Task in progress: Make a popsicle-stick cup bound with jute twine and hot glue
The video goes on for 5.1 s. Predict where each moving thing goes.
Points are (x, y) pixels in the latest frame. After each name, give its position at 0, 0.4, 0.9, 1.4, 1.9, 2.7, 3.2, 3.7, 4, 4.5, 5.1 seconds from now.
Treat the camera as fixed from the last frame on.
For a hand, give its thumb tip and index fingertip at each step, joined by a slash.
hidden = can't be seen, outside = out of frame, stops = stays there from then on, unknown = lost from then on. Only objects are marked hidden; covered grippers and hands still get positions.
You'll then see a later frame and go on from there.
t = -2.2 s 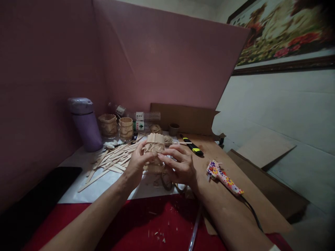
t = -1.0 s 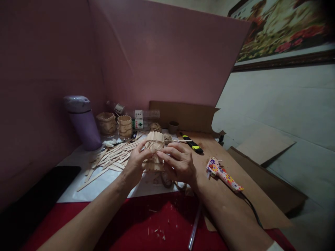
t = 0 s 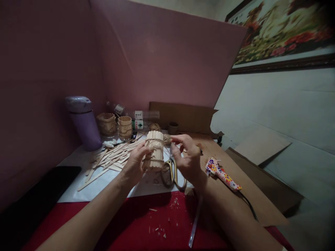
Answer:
twine-bound popsicle-stick cup: (154, 151) (157, 151) (156, 150) (158, 152) (157, 152) (156, 152) (156, 152) (159, 154) (158, 157) stops
floral hot glue gun: (221, 173) (221, 173) (221, 173) (221, 173) (221, 173) (218, 169) (219, 166) (194, 161) (185, 158) stops
left hand: (156, 148)/(155, 142) (159, 150)/(157, 144) (161, 151)/(151, 137) (163, 152)/(154, 137) (161, 151)/(155, 140) (158, 151)/(155, 145) (157, 151)/(155, 143) (161, 154)/(158, 147) (161, 154)/(158, 150) stops
right hand: (176, 145)/(170, 140) (178, 158)/(174, 159) (159, 152)/(162, 157) (163, 154)/(165, 157) (164, 154)/(162, 155) (221, 167)/(220, 165) (222, 170)/(217, 165) (190, 168)/(196, 190) (180, 163)/(186, 180) (178, 162)/(185, 179) (178, 161)/(185, 180)

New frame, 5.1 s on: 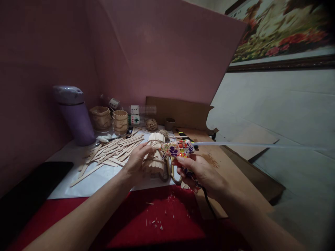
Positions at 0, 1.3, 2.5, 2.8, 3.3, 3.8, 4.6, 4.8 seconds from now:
floral hot glue gun: (181, 152) (181, 153) (182, 152) (181, 151) (196, 146) (206, 162) (211, 166) (211, 166)
right hand: (175, 156)/(182, 174) (175, 156)/(180, 170) (175, 156)/(181, 172) (174, 155)/(180, 170) (189, 150)/(191, 165) (210, 162)/(207, 159) (167, 155)/(163, 152) (167, 155)/(162, 153)

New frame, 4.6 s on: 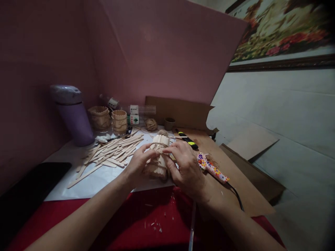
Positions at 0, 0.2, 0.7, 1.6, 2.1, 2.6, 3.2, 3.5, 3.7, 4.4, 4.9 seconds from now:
right hand: (166, 156)/(162, 153) (166, 156)/(162, 154) (166, 160)/(161, 154) (172, 159)/(162, 155) (169, 161)/(160, 157) (180, 156)/(171, 153) (171, 163)/(163, 157) (175, 159)/(170, 152) (180, 155)/(178, 145) (182, 154)/(180, 143) (178, 158)/(179, 144)

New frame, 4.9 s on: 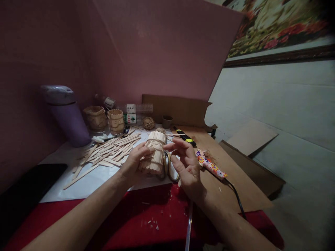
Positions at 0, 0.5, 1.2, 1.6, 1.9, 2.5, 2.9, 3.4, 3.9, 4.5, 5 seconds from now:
twine-bound popsicle-stick cup: (154, 152) (153, 153) (139, 144) (147, 148) (149, 149) (155, 156) (158, 157) (159, 157) (158, 157) (157, 156) (160, 157)
left hand: (158, 149)/(155, 146) (158, 150)/(156, 144) (145, 143)/(139, 136) (147, 146)/(147, 142) (150, 147)/(150, 143) (157, 151)/(156, 148) (163, 156)/(159, 150) (164, 157)/(159, 144) (163, 155)/(160, 149) (158, 151)/(162, 152) (165, 156)/(161, 146)
right hand: (173, 156)/(174, 141) (169, 159)/(169, 142) (179, 144)/(185, 139) (179, 141)/(184, 142) (183, 141)/(180, 146) (165, 157)/(169, 162) (165, 159)/(163, 162) (167, 161)/(166, 163) (183, 156)/(182, 155) (182, 150)/(181, 161) (167, 161)/(165, 163)

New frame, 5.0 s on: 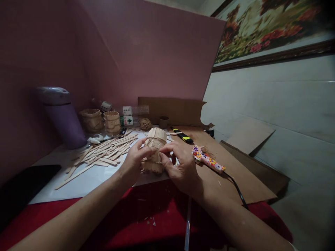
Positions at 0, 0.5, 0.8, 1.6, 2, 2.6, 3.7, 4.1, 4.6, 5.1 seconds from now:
twine-bound popsicle-stick cup: (154, 150) (155, 150) (154, 149) (149, 143) (150, 144) (142, 141) (143, 142) (150, 146) (153, 147) (153, 144)
left hand: (159, 148)/(156, 140) (161, 150)/(155, 138) (157, 146)/(155, 141) (148, 142)/(149, 138) (149, 143)/(150, 138) (143, 139)/(142, 136) (145, 141)/(144, 136) (151, 140)/(157, 138) (150, 142)/(159, 134) (154, 147)/(154, 132)
right hand: (161, 153)/(160, 155) (164, 153)/(162, 156) (176, 145)/(176, 146) (176, 133)/(180, 145) (160, 147)/(163, 146) (181, 136)/(179, 151) unknown

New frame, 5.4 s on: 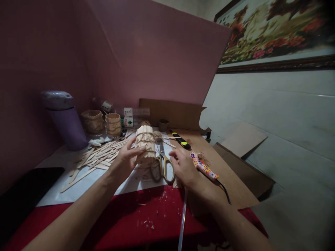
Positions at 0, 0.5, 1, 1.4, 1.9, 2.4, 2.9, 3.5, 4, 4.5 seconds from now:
twine-bound popsicle-stick cup: (146, 145) (135, 139) (147, 144) (151, 147) (152, 150) (155, 155) (157, 159) (157, 161) (153, 152) (148, 144)
gold-handled scissors: (162, 162) (165, 157) (194, 159) (191, 172) (191, 170) (187, 166) (186, 165) (186, 166) (187, 166) (182, 165)
left hand: (149, 148)/(146, 134) (140, 142)/(134, 131) (143, 144)/(148, 135) (145, 147)/(150, 136) (144, 145)/(153, 139) (145, 145)/(156, 143) (145, 147)/(159, 147) (145, 147)/(158, 149) unknown
right hand: (170, 157)/(168, 157) (163, 166)/(166, 162) (185, 172)/(185, 163) (193, 189)/(183, 182) (193, 187)/(190, 178) (194, 175)/(188, 168) (198, 174)/(189, 165) (196, 176)/(192, 174) (187, 180)/(189, 175) (175, 172)/(177, 178)

